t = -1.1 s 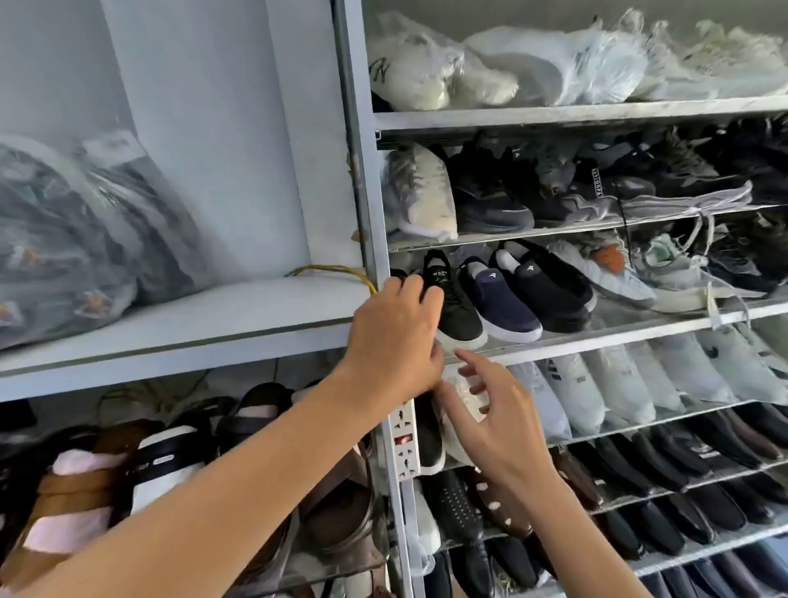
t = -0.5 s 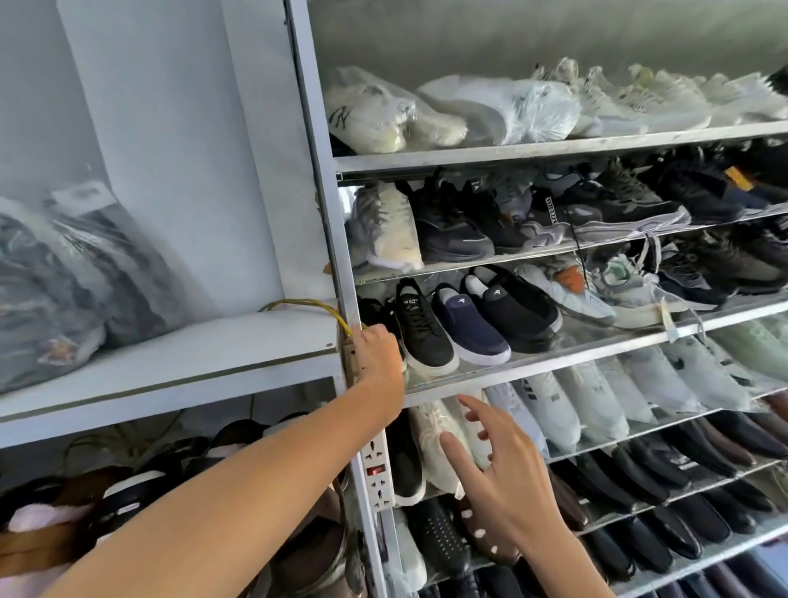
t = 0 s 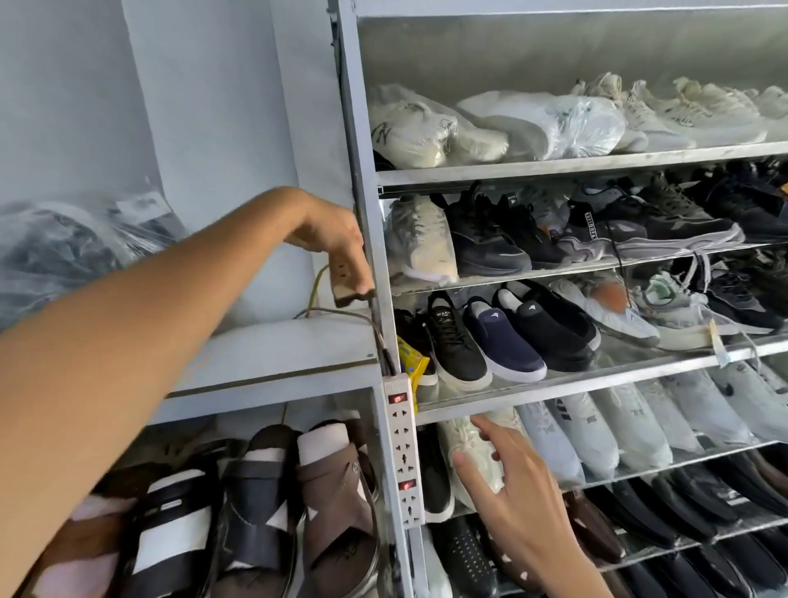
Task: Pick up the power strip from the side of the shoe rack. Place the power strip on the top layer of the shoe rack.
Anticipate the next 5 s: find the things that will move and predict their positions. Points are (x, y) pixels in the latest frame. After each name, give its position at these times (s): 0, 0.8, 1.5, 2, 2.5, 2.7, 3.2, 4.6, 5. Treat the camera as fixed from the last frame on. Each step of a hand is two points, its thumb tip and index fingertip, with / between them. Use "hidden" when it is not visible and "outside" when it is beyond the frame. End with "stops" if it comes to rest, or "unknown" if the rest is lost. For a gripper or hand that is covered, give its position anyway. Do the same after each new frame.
white power strip with red switches: (403, 450) (403, 450) (403, 434) (350, 328) (273, 304) (268, 319) (286, 336) (295, 310) (303, 304)
small beige socket block with yellow cord: (346, 279) (264, 355) (265, 354) (263, 356) (254, 353) (256, 353) (266, 353) (315, 320) (325, 315)
left hand: (365, 295)/(359, 277) (266, 370)/(295, 330) (264, 368)/(289, 334) (266, 366)/(286, 333) (256, 360)/(278, 328) (260, 359)/(279, 330) (271, 361)/(286, 328) (331, 333)/(306, 333) (340, 326)/(312, 325)
right hand: (463, 455)/(470, 415) (405, 459)/(437, 429) (400, 487)/(425, 469) (414, 351)/(454, 352) (323, 307)/(341, 296) (317, 323)/(333, 313) (312, 338)/(343, 317) (323, 333)/(357, 316) (335, 328)/(360, 313)

